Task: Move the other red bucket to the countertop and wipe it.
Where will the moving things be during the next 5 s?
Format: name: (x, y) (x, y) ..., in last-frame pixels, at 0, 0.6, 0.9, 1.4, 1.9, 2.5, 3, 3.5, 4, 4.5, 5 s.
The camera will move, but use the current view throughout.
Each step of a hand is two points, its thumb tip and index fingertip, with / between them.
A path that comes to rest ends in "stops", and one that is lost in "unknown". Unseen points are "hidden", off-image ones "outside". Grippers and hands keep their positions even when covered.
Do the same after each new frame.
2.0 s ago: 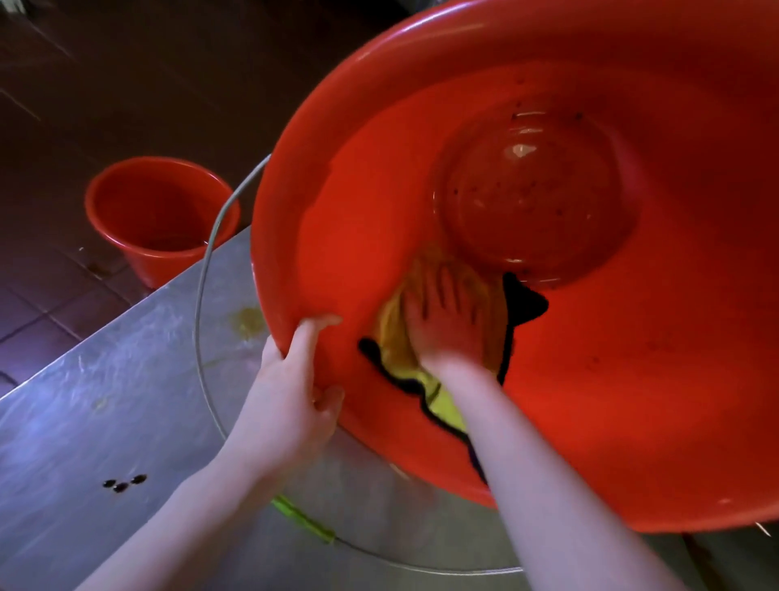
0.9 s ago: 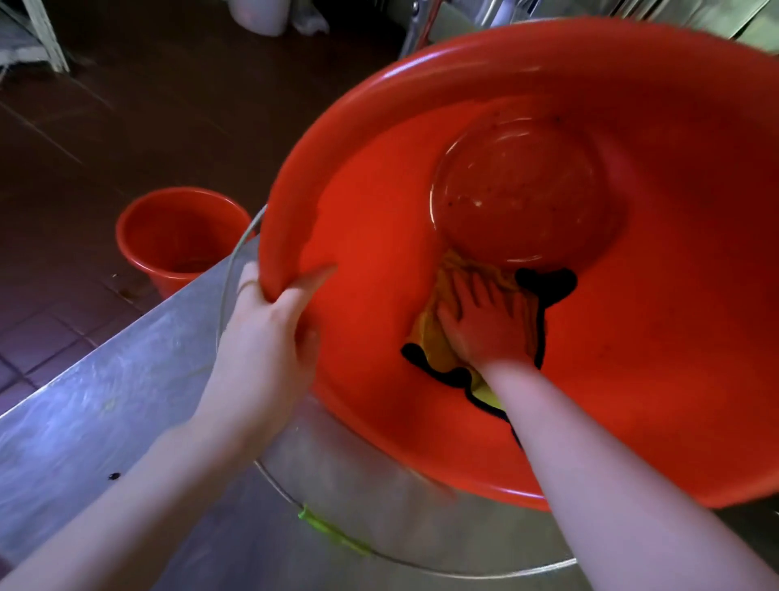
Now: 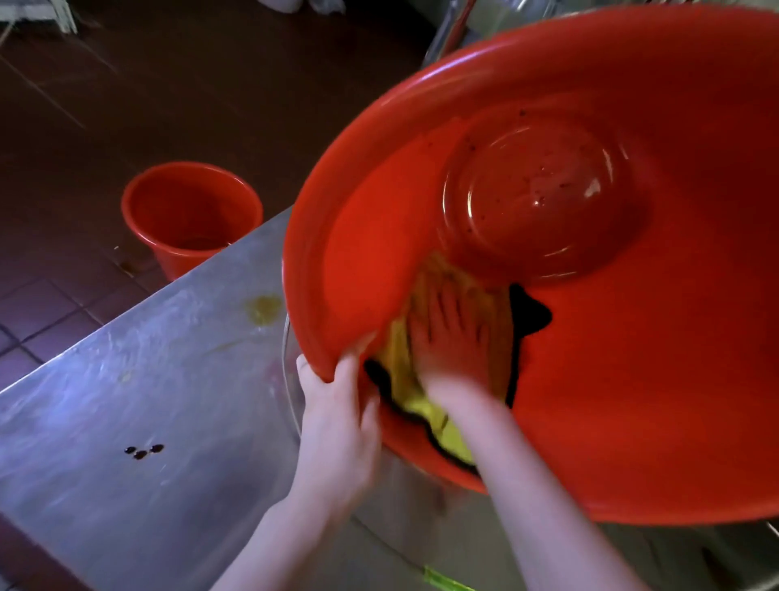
red plastic bucket with wire handle: (542, 262) (572, 260) (581, 253) (579, 292) (531, 236) (525, 226) (529, 275) (522, 256) (527, 254) (594, 322) (605, 332)
yellow cloth with black trim: (448, 356) (462, 322) (483, 331) (453, 397) (470, 308) (466, 301) (486, 332) (460, 312) (436, 336) (501, 353) (477, 427)
left hand: (361, 388)/(374, 327) (394, 374)/(378, 325) (343, 282)/(373, 215) (354, 351)/(361, 322) (367, 362)/(364, 347) (368, 328)/(366, 279) (352, 352)/(347, 297) (350, 368)/(346, 315) (345, 340)/(359, 328) (362, 323)/(371, 273) (408, 388)/(404, 368)
right hand: (418, 315)/(434, 281) (437, 269)/(456, 246) (453, 289)/(472, 261) (409, 356)/(423, 306) (434, 272)/(455, 251) (435, 256)/(453, 234) (445, 300)/(461, 268) (425, 263)/(446, 241) (405, 284)/(429, 253) (471, 315)/(490, 283) (433, 378)/(453, 330)

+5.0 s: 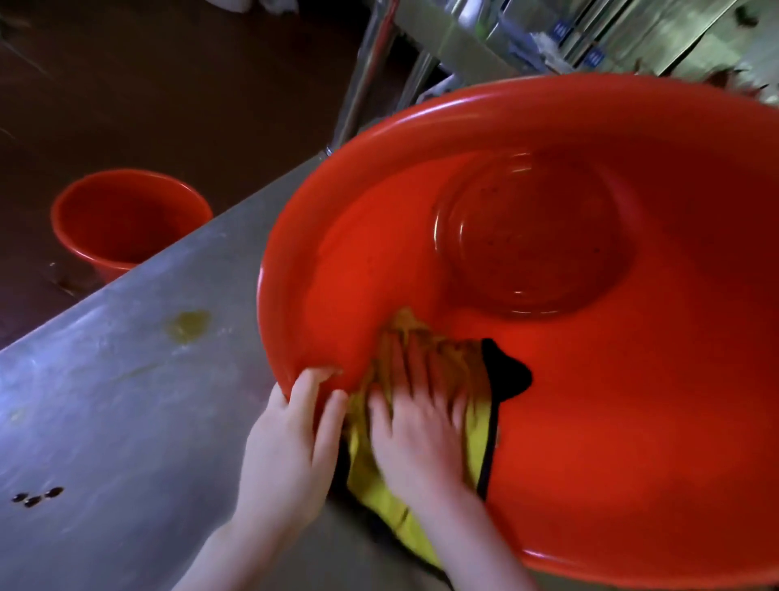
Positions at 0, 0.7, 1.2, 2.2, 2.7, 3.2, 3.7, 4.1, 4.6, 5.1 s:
red plastic bucket with wire handle: (536, 329) (546, 348) (532, 308) (495, 277) (487, 252) (514, 316) (508, 300) (506, 301) (493, 266) (565, 340)
yellow cloth with black trim: (424, 433) (427, 440) (459, 347) (415, 359) (417, 308) (466, 351) (440, 345) (402, 396) (405, 361) (446, 354)
left hand: (342, 400)/(340, 379) (352, 403)/(351, 383) (336, 345)/(329, 275) (316, 372)/(324, 346) (335, 377)/(331, 341) (316, 367)/(306, 333) (329, 377)/(326, 337) (328, 374)/(326, 341) (311, 367)/(326, 349) (325, 396)/(337, 350)
right hand: (377, 386)/(397, 334) (381, 399)/(413, 347) (428, 302)/(446, 275) (377, 318)/(394, 280) (386, 260)/(405, 237) (430, 315)/(449, 287) (409, 299)/(428, 275) (362, 371)/(373, 324) (365, 329)/(378, 285) (418, 301)/(430, 276)

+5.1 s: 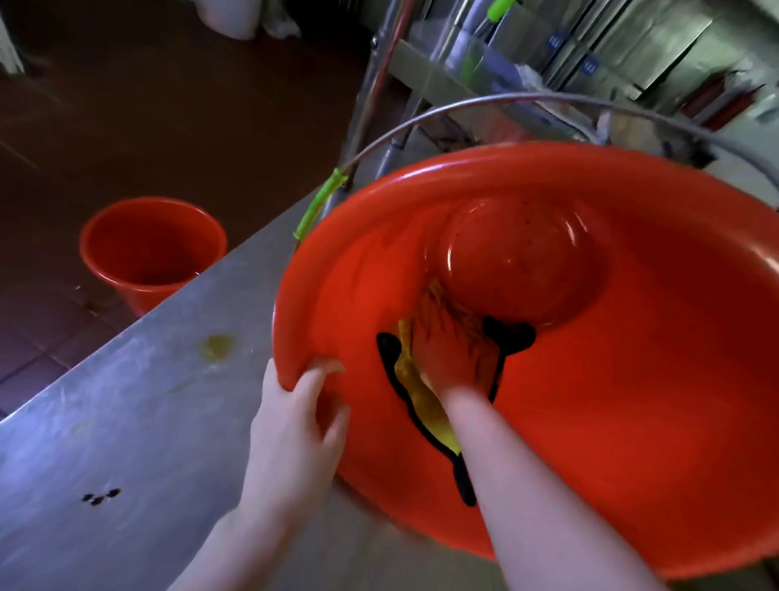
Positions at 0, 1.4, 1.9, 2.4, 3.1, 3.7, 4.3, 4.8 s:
red plastic bucket with wire handle: (542, 353) (589, 239) (569, 212) (564, 203) (561, 189) (555, 197) (558, 190) (557, 183)
yellow cloth with black trim: (444, 366) (476, 243) (424, 256) (436, 231) (400, 233) (438, 231) (450, 242) (434, 230)
left hand: (336, 407)/(345, 368) (470, 35)/(527, 18) (437, 20)/(479, 14) (430, 19)/(466, 14) (413, 11)/(456, 11) (417, 18)/(452, 13) (416, 16)/(457, 15) (403, 12)/(452, 8)
right hand: (417, 318)/(428, 294) (469, 255)/(478, 201) (392, 314)/(376, 282) (411, 227)/(420, 167) (370, 252)/(353, 211) (412, 215)/(433, 162) (421, 224)/(449, 179) (404, 211)/(399, 169)

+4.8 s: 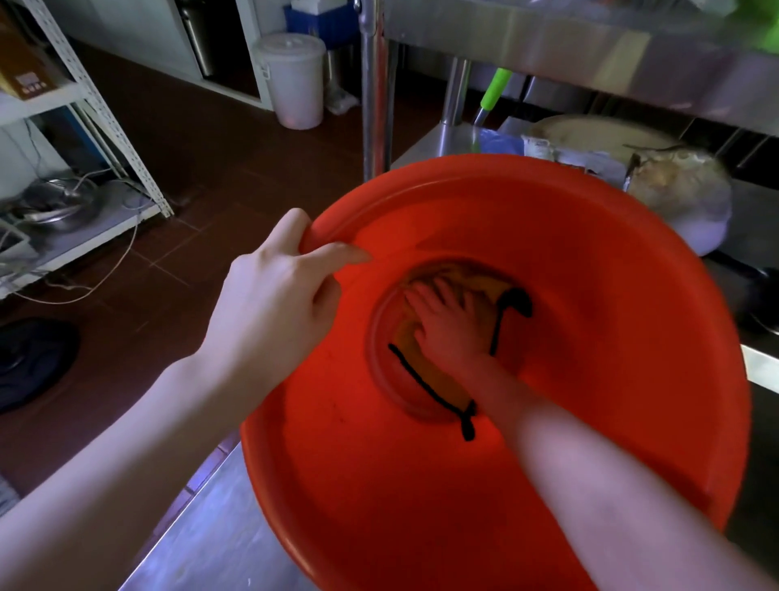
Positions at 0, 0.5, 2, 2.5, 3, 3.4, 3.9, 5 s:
red plastic bucket with wire handle: (495, 384) (496, 391) (495, 403) (511, 420) (547, 445) (547, 444) (536, 450) (537, 426)
yellow cloth with black trim: (453, 341) (425, 357) (427, 410) (382, 409) (509, 431) (385, 397) (536, 408) (427, 359)
left hand: (321, 274)/(365, 250) (329, 279)/(364, 251) (320, 291)/(361, 255) (337, 316)/(376, 281) (348, 363)/(381, 323) (339, 363)/(372, 327) (342, 359)/(373, 325) (329, 350)/(355, 324)
right hand: (419, 329)/(410, 289) (397, 370)/(376, 322) (423, 413)/(443, 385) (389, 397)/(379, 383) (489, 425)/(493, 420) (378, 366)/(364, 371) (517, 415)/(510, 401) (412, 386)/(385, 361)

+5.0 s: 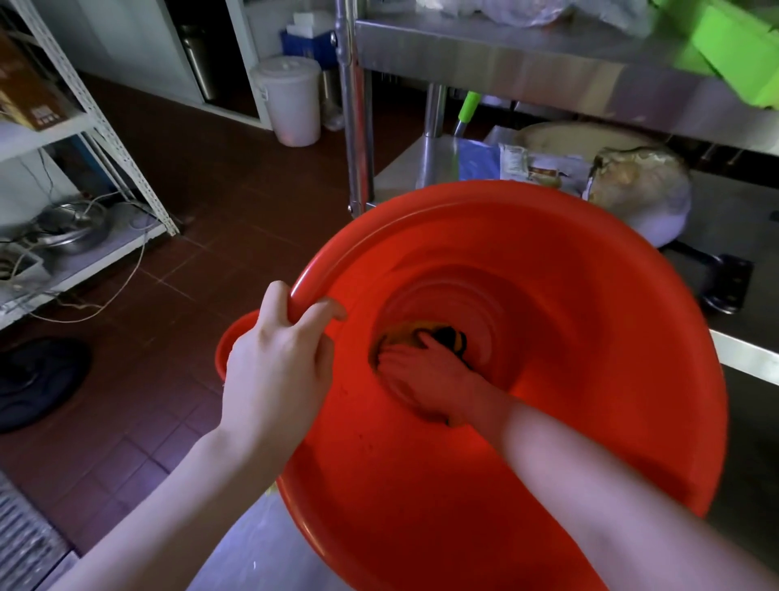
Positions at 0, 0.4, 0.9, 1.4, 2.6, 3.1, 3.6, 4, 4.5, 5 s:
red plastic bucket with wire handle: (499, 396) (499, 396) (489, 393) (493, 401) (408, 568) outside outside outside outside outside
yellow cloth with black trim: (416, 353) (458, 346) (418, 372) (477, 384) (659, 536) outside outside outside outside (392, 584)
left hand: (316, 337)/(338, 314) (315, 335)/(338, 313) (312, 334)/(332, 313) (320, 345)/(337, 322) outside/(393, 558) outside/(248, 561) (187, 506)/(240, 436) (231, 520)/(250, 425) (271, 520)/(286, 444) (285, 513)/(297, 445)
right hand: (403, 379)/(377, 357) (439, 343)/(444, 287) (413, 413)/(382, 385) (460, 401)/(453, 347) (716, 554)/(726, 446) outside (209, 588)/(236, 490) outside/(553, 525) (364, 566)/(396, 469) (322, 524)/(351, 446)

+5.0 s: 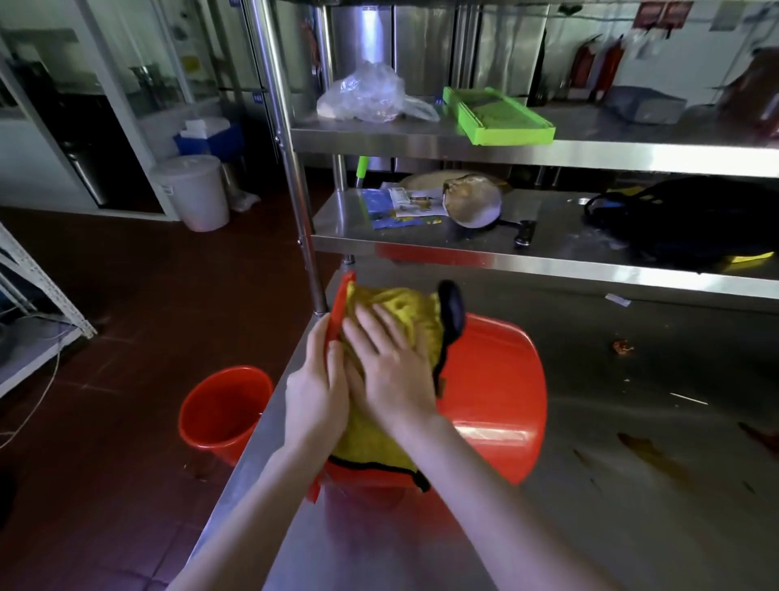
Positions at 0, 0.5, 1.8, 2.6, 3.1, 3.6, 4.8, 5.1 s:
red plastic bucket with wire handle: (438, 392) (420, 391) (441, 379) (449, 376) (429, 353) (426, 355) (436, 376) (430, 376)
yellow cloth with black trim: (389, 378) (481, 379) (458, 373) (403, 376) (482, 356) (500, 365) (433, 362) (444, 372)
left hand: (331, 342)/(329, 312) (334, 363)/(334, 326) (355, 319)/(354, 297) (358, 275)/(350, 263) (353, 338)/(354, 302) (342, 352)/(343, 317) (370, 309)/(344, 290) (350, 315)/(347, 296)
right hand: (348, 354)/(351, 325) (456, 320)/(459, 304) (444, 336)/(451, 306) (363, 372)/(367, 323) (457, 315)/(461, 292) (487, 313)/(495, 297) (392, 328)/(396, 299) (423, 340)/(428, 305)

